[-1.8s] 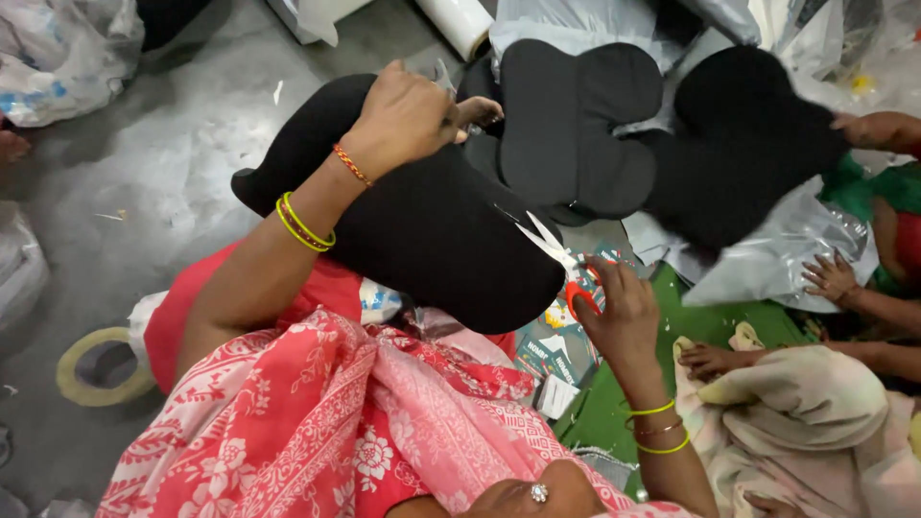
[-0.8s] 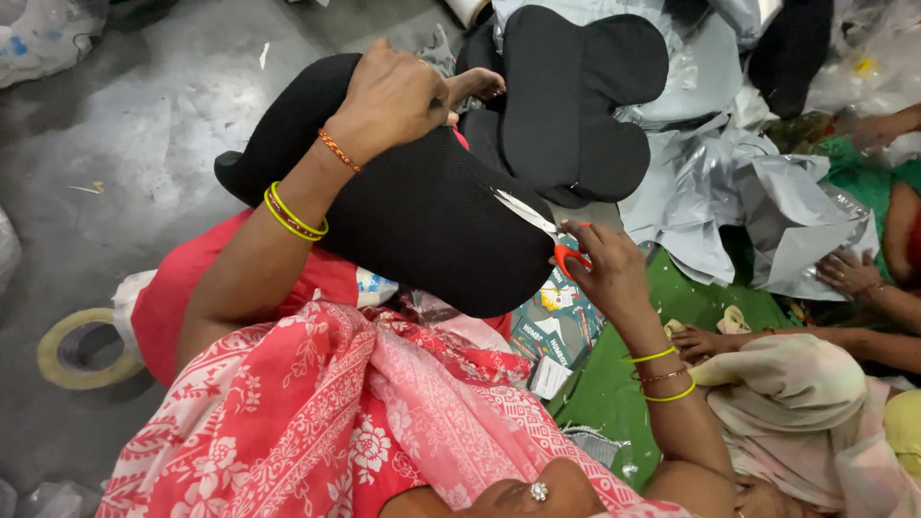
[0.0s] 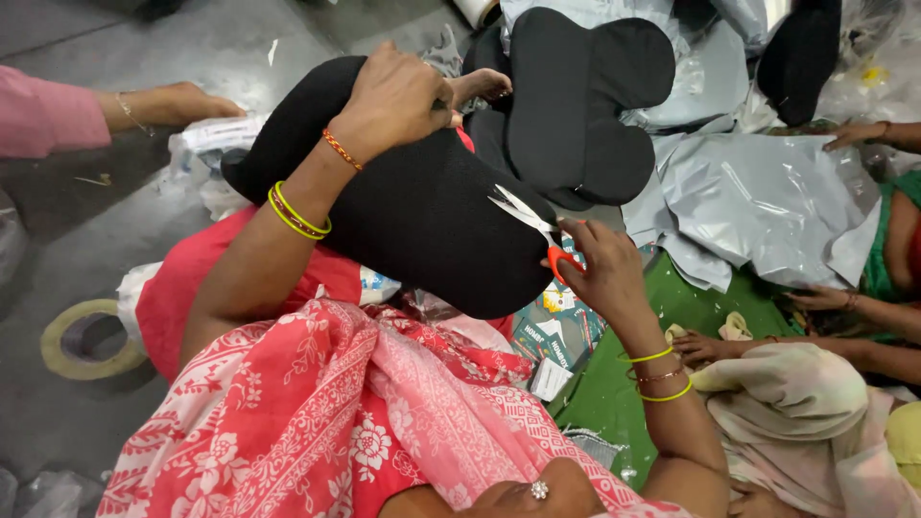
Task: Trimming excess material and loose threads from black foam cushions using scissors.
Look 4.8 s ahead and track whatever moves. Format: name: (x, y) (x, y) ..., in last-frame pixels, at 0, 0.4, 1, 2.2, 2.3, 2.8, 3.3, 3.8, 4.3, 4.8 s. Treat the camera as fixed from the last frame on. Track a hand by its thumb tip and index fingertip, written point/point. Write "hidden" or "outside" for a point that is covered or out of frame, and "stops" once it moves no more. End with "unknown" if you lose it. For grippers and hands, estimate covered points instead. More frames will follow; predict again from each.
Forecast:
orange-handled scissors: (550, 237) (548, 236) (555, 239) (515, 252) (514, 243) (623, 173) (599, 151) (491, 174) (398, 222) (441, 246)
black foam cushion: (406, 199) (408, 199) (406, 198) (390, 215) (390, 214) (478, 183) (445, 251) (385, 264) (363, 241) (399, 253)
left hand: (456, 125)/(441, 110) (455, 127)/(442, 111) (455, 126)/(442, 111) (449, 211)/(465, 146) (441, 213)/(466, 152) (493, 213)/(467, 166) (468, 240)/(439, 189) (364, 289)/(371, 217) (359, 244)/(354, 185) (393, 259)/(399, 206)
right hand: (555, 257)/(562, 226) (554, 254)/(556, 224) (561, 260)/(566, 228) (505, 272)/(526, 251) (507, 262)/(527, 241) (602, 188)/(642, 172) (586, 180)/(620, 150) (472, 187)/(508, 153) (412, 239)/(415, 210) (455, 271)/(456, 242)

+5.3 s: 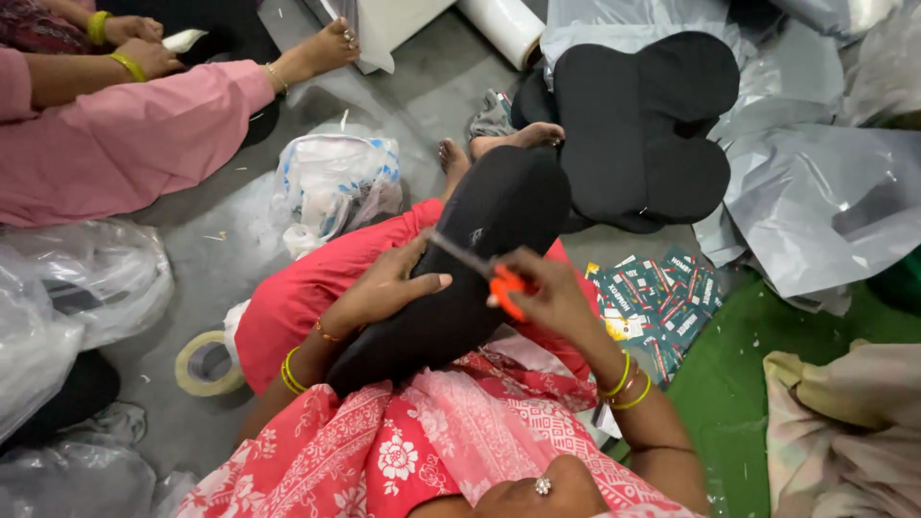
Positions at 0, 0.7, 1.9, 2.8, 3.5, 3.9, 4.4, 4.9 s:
orange-handled scissors: (491, 272) (494, 267) (530, 218) (564, 211) (522, 145) (521, 142) (512, 142) (526, 136)
left hand: (444, 281)/(449, 230) (443, 277)/(449, 226) (442, 275)/(444, 222) (447, 275)/(439, 213) (473, 233)/(472, 212) (459, 206)/(454, 203) (466, 226)/(465, 216) (428, 190)/(423, 184)
right hand: (509, 293)/(502, 265) (512, 286)/(505, 258) (534, 239)/(543, 210) (566, 226)/(585, 197) (506, 158)/(522, 123) (508, 158)/(525, 121) (500, 162)/(515, 128) (511, 158)/(533, 120)

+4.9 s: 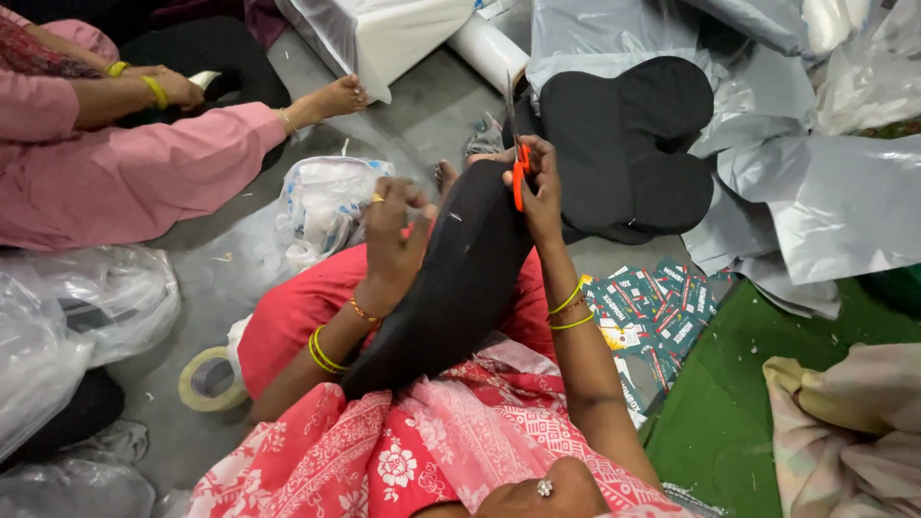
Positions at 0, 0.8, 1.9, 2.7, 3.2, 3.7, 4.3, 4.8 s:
orange-handled scissors: (517, 155) (516, 158) (519, 166) (547, 247) (541, 236) (542, 238) (549, 251) (550, 248)
left hand: (423, 203)/(419, 198) (442, 234)/(441, 223) (438, 222)/(423, 172) (459, 230)/(468, 186) (460, 232)/(470, 188) (461, 233)/(471, 191) stops
right hand: (503, 176)/(522, 141) (501, 176)/(521, 142) (505, 179)/(529, 148) (562, 262)/(557, 235) (560, 253)/(545, 224) (570, 247)/(547, 227) (563, 270)/(559, 240) (569, 268)/(560, 237)

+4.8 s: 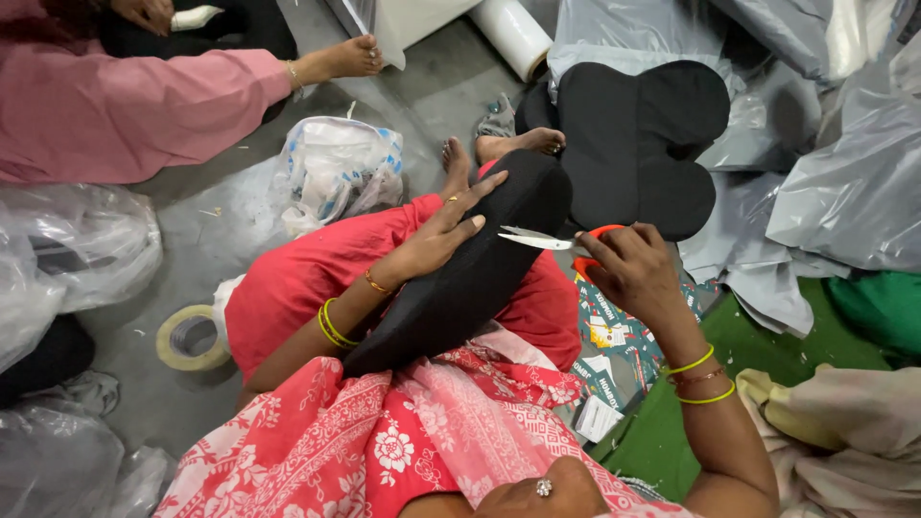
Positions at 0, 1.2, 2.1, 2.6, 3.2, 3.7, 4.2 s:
orange-handled scissors: (568, 245) (556, 259) (556, 255) (553, 254) (553, 257) (530, 318) (641, 370)
black foam cushion: (466, 268) (467, 266) (466, 267) (467, 268) (469, 268) (465, 264) (471, 247)
left hand: (483, 222)/(500, 179) (483, 219)/(498, 177) (482, 218)/(498, 175) (486, 222)/(501, 176) (485, 222)/(498, 177) (483, 226)/(479, 162) (493, 226)/(492, 165)
right hand: (583, 267)/(581, 235) (570, 280)/(568, 250) (569, 278)/(571, 249) (567, 278)/(570, 250) (566, 285)/(566, 256) (544, 342)/(535, 321) (633, 347)/(663, 335)

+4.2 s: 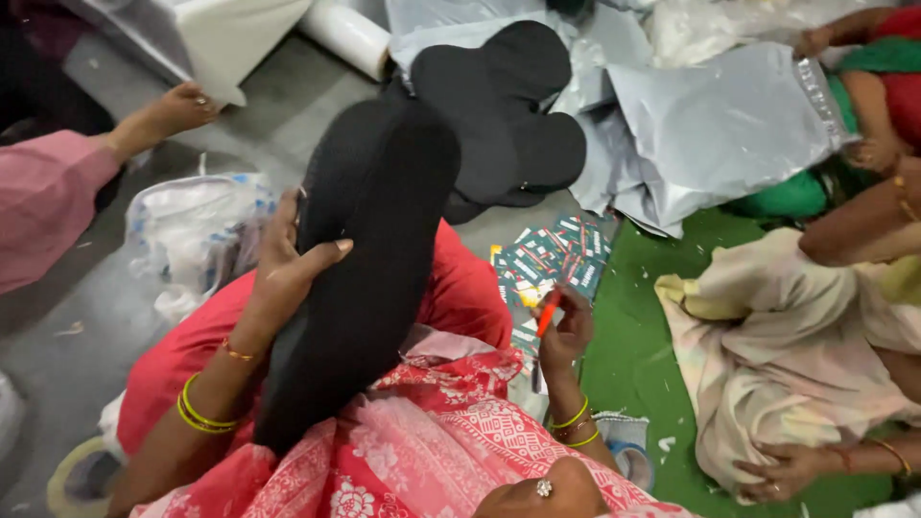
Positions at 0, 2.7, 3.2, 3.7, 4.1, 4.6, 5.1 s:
orange-handled scissors: (544, 328) (233, 305) (315, 330) (346, 350) (499, 282) (433, 225) (454, 214)
black foam cushion: (360, 266) (471, 127) stops
black foam cushion: (501, 115) (501, 115) (501, 115) (501, 115) (501, 115) (501, 115) (419, 129)
black foam cushion: hidden hidden hidden (474, 260) (496, 312) stops
left hand: (346, 248)/(327, 188) (126, 236)/(123, 235) unknown
right hand: (532, 309)/(552, 290) (229, 403)/(194, 395) (337, 339)/(330, 319) (345, 346)/(351, 330) (473, 288)/(483, 276) (418, 223)/(430, 223) (444, 206)/(448, 210)

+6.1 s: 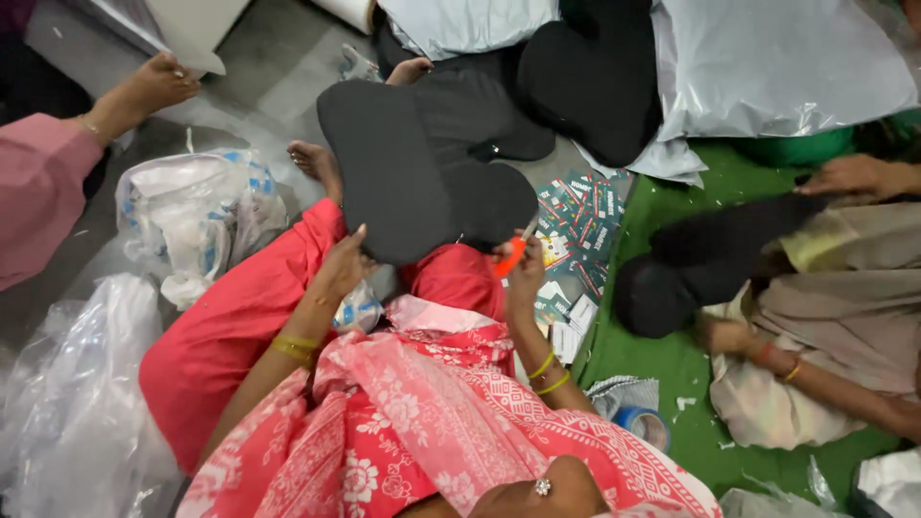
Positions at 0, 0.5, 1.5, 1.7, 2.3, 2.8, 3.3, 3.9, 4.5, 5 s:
orange-handled scissors: (518, 248) (563, 259) (576, 217) (625, 223) (575, 281) (567, 275) (491, 215) (489, 227) (512, 226) (530, 221)
black foam cushion: (417, 170) (418, 114) (483, 289) (439, 308) (456, 289) (567, 421) (296, 285) outside (150, 355) (293, 283)
left hand: (363, 228)/(372, 228) (396, 154)/(395, 133) (425, 364)/(450, 328) (431, 349)/(447, 315) (400, 258)/(401, 236) (398, 308)/(397, 229) (393, 302)/(367, 201) (449, 300)/(380, 218) (329, 241)/(294, 213) (314, 256)/(306, 231)
right hand: (505, 248)/(515, 234) (550, 259)/(562, 249) (571, 239)/(575, 221) (609, 229)/(617, 216) (570, 277)/(582, 267) (559, 265)/(574, 256) (469, 232)/(480, 208) (455, 243)/(462, 214) (496, 223)/(514, 207) (513, 230)/(518, 218)

